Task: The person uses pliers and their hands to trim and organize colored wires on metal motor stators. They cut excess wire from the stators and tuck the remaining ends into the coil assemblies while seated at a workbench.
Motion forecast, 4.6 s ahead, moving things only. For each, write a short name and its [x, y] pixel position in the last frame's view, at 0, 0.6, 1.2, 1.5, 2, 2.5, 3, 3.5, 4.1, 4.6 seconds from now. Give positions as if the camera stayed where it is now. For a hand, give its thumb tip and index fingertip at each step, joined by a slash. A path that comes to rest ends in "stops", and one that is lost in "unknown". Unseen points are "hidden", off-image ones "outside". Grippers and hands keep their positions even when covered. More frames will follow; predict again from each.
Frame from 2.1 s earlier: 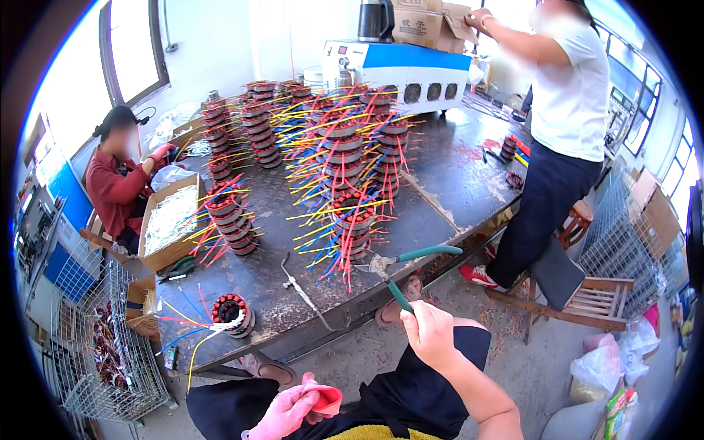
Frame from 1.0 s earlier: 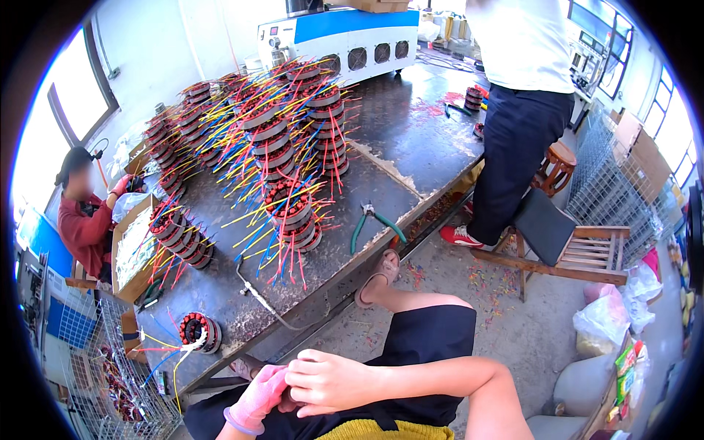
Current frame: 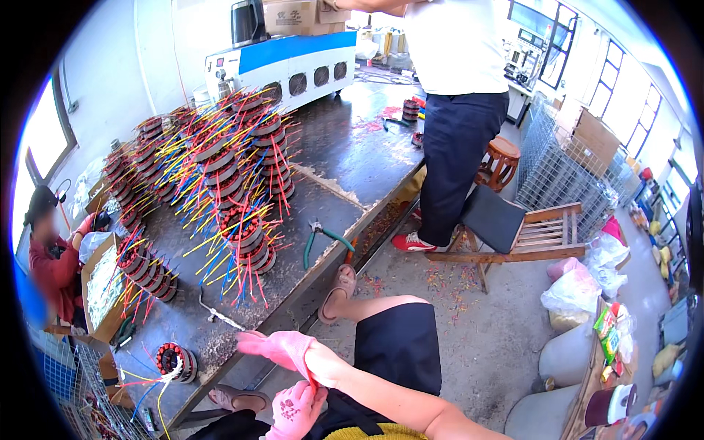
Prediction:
green-handled cutting pliers: [320, 236] [320, 236] [320, 236] [316, 238] [330, 249] [261, 379] [253, 376] [256, 379] [248, 382] [244, 381]
motor stator with red coils and colored wires: [172, 360] [172, 360] [172, 360] [172, 360] [179, 354] [215, 342] [224, 347] [219, 339] [225, 350] [225, 352]
left hand: [325, 393]/[314, 387] [334, 380]/[323, 378] [318, 398]/[309, 388] [169, 359]/[160, 352] [176, 350]/[166, 344] [213, 342]/[202, 321] [227, 347]/[216, 326] [230, 339]/[222, 327] [215, 335]/[220, 328] [218, 340]/[222, 332]
right hand: [275, 354]/[264, 336] [271, 273]/[273, 245] [306, 247]/[341, 219] [307, 256]/[334, 219] [345, 244]/[332, 257] [276, 387]/[263, 390] [266, 374]/[254, 387] [269, 370]/[260, 386] [266, 375]/[252, 397] [265, 366]/[245, 393]

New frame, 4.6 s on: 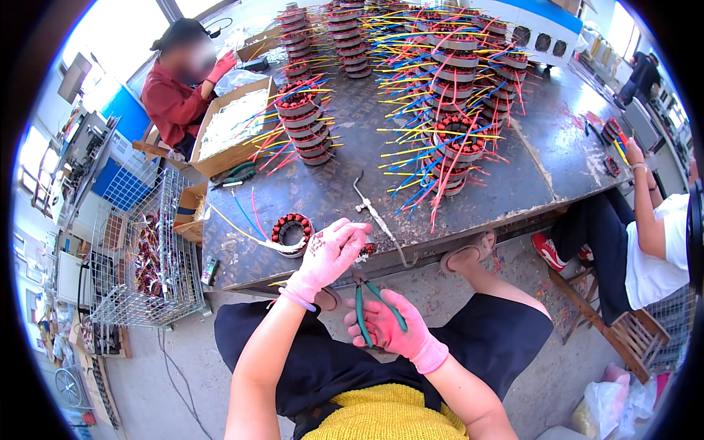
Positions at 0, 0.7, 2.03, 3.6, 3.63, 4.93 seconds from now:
green-handled cutting pliers: [364, 295] [365, 293] [363, 297] [524, 273] [524, 272] [540, 269]
motor stator with red coils and colored wires: [354, 251] [353, 247] [347, 249] [336, 228] stops
left hand: [359, 236]/[366, 229] [356, 243]/[364, 235] [345, 236]/[354, 229] [321, 212]/[322, 199] [315, 212]/[317, 200] [307, 228]/[303, 196]
right hand: [390, 289]/[348, 303] [388, 288]/[349, 301] [386, 297]/[345, 309] [496, 298]/[536, 261] [498, 298]/[538, 261] [513, 290]/[560, 262]

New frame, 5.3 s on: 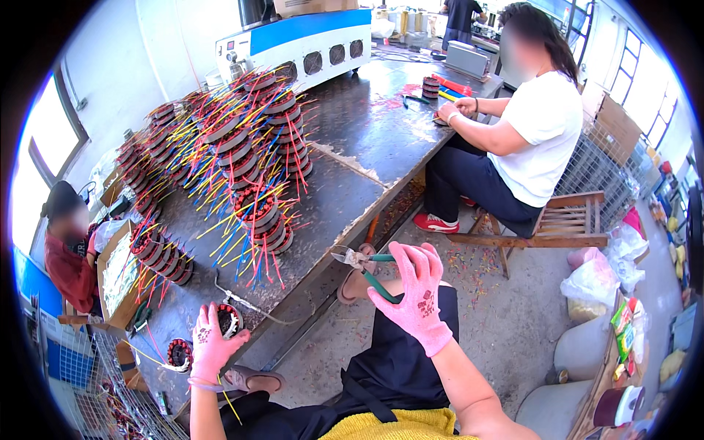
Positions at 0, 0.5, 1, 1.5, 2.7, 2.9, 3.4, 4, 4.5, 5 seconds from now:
green-handled cutting pliers: [366, 265] [366, 265] [368, 266] [384, 239] [304, 400] [314, 388] [354, 254] [342, 301] [342, 202] [324, 215]
right hand: [374, 290]/[392, 245] [376, 288]/[391, 244] [381, 282]/[387, 251] [391, 255]/[398, 222] [320, 412]/[310, 386] [331, 397]/[322, 376] [371, 254]/[341, 263] [343, 313]/[341, 312] [337, 220]/[352, 194] [331, 246]/[336, 221]

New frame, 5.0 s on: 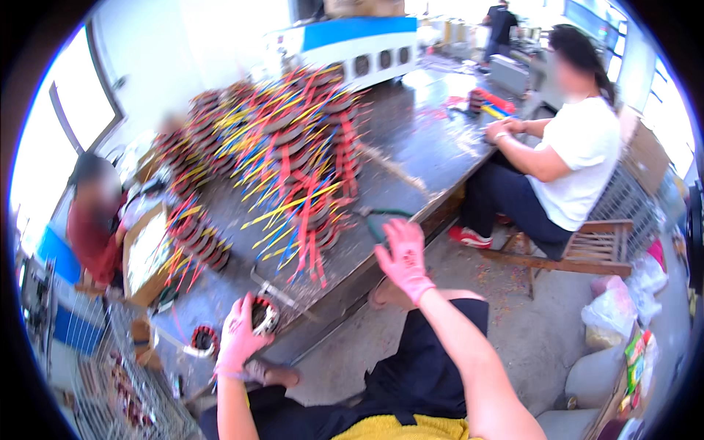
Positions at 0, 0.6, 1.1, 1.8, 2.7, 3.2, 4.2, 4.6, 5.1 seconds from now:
short white insulating sleeve: hidden hidden hidden hidden hidden hidden hidden [184, 323] [168, 347]
left hand: [270, 338]/[248, 295] [278, 332]/[260, 292] [275, 336]/[262, 295] [277, 335]/[260, 294] [259, 347]/[248, 317] [175, 288]/[151, 270] [266, 318]/[264, 318] [196, 330]/[200, 327] [173, 355]/[170, 354]
right hand: [377, 250]/[385, 226] [286, 317]/[273, 300] [283, 326]/[282, 306] [276, 333]/[274, 316] [269, 335]/[259, 315] [254, 331]/[255, 328] [287, 342]/[280, 332] [291, 344]/[282, 333] [296, 343]/[286, 332]

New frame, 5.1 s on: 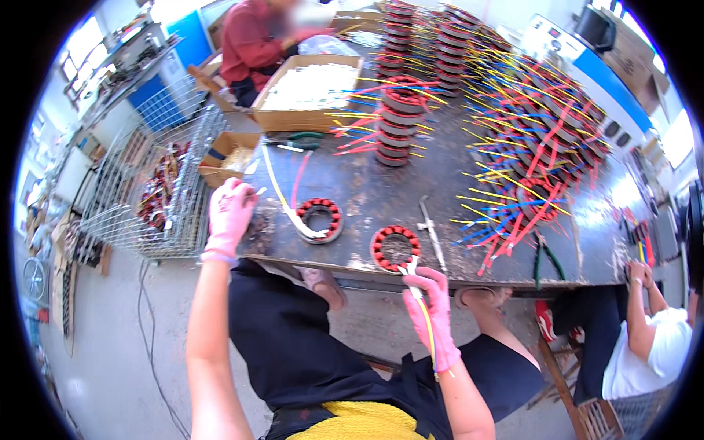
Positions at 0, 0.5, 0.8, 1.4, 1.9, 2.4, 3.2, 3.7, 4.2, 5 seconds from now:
motor stator with red coils and colored wires: [396, 249] [395, 249] [395, 250] [393, 249] [394, 250] [393, 249] [392, 249] [380, 244] [380, 245] [368, 250]
short white insulating sleeve: [260, 191] [275, 176] [286, 160] stops
left hand: [252, 200]/[249, 196] [269, 182]/[269, 177] [272, 158]/[274, 145] [385, 271]/[393, 251] [364, 283]/[379, 280] [366, 280]/[375, 280] [377, 275]/[383, 258] [394, 271]/[383, 257] [399, 269]/[384, 224] [399, 268]/[346, 233]
right hand: [404, 296]/[406, 280] [404, 296]/[406, 280] [402, 299]/[406, 281] [398, 294]/[401, 280] [406, 291]/[406, 278] [406, 291]/[408, 275] [385, 284]/[369, 289] [400, 308]/[395, 294] [411, 309]/[404, 289] [375, 309]/[412, 265]

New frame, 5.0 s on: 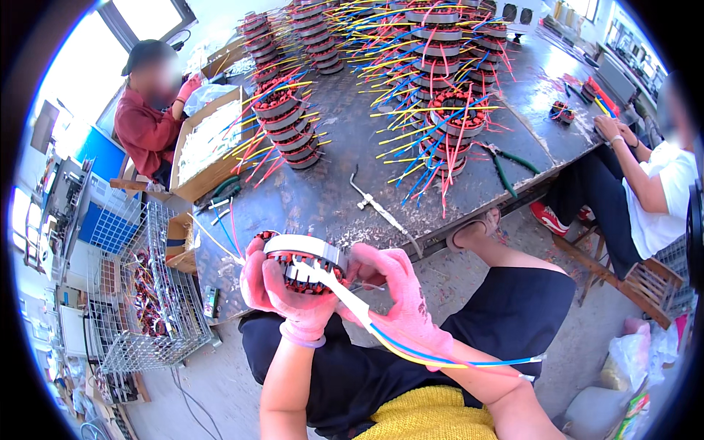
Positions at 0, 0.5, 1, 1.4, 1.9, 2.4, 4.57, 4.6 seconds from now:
green-handled cutting pliers: [502, 161] [502, 161] [502, 161] [502, 161] [501, 159] [477, 245] [413, 316] [413, 316]
motor stator with red coils and colored wires: [305, 262] [299, 272] [325, 256] [348, 262] [332, 243] [329, 252] [340, 270] [339, 269]
left hand: [352, 259]/[264, 261] [313, 262]/[259, 280] [352, 264]/[287, 241] [366, 278]/[325, 224] [356, 258]/[302, 206] [351, 266]/[306, 214] [345, 288]/[337, 238] [345, 288]/[336, 237]
right hand: [348, 310]/[355, 251] [329, 316]/[337, 257] [349, 278]/[357, 239] [398, 279]/[393, 251] [494, 175]/[519, 157] [478, 267]/[461, 266] [410, 345]/[398, 339] [411, 346]/[398, 339]

